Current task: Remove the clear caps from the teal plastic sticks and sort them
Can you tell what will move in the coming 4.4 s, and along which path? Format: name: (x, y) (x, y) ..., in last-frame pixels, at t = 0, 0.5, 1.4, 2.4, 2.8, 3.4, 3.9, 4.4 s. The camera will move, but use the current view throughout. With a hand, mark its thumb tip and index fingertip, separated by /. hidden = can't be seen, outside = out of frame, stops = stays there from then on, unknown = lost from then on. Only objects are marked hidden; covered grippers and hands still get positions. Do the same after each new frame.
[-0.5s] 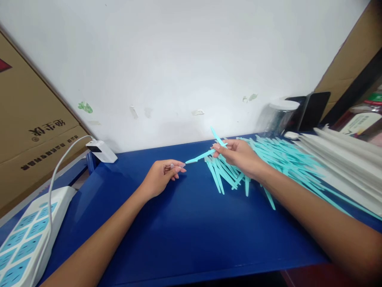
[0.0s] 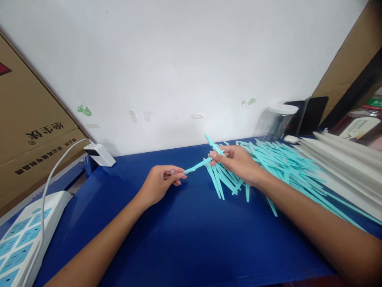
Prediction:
teal plastic stick: (198, 166) (198, 167) (232, 200) (226, 190) (191, 158) (218, 149) (199, 174) (199, 174)
teal plastic stick: (215, 147) (215, 146) (199, 169) (206, 152) (210, 157) (216, 143) (212, 174) (221, 174)
left hand: (185, 173)/(187, 173) (173, 160)/(177, 171) (184, 167)/(183, 168) (182, 163)/(186, 169) (195, 177)/(202, 170) (195, 183)/(196, 170) (195, 188)/(197, 177) (197, 193)/(204, 182)
right hand: (209, 154)/(212, 165) (210, 150)/(211, 163) (200, 175)/(218, 184) (207, 155)/(216, 171) (200, 164)/(196, 161) (211, 155)/(213, 160) (210, 160)/(211, 162) (212, 154)/(211, 160)

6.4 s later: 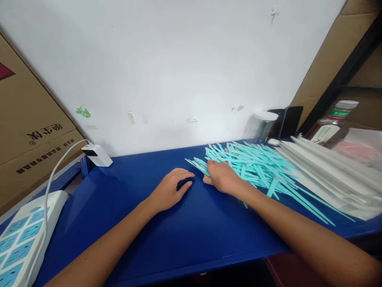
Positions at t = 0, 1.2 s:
bunch of teal plastic sticks: (202, 167) (190, 182)
left hand: (192, 183)/(198, 177) (181, 170)/(188, 176)
right hand: (205, 175)/(210, 173) (197, 187)/(193, 181)

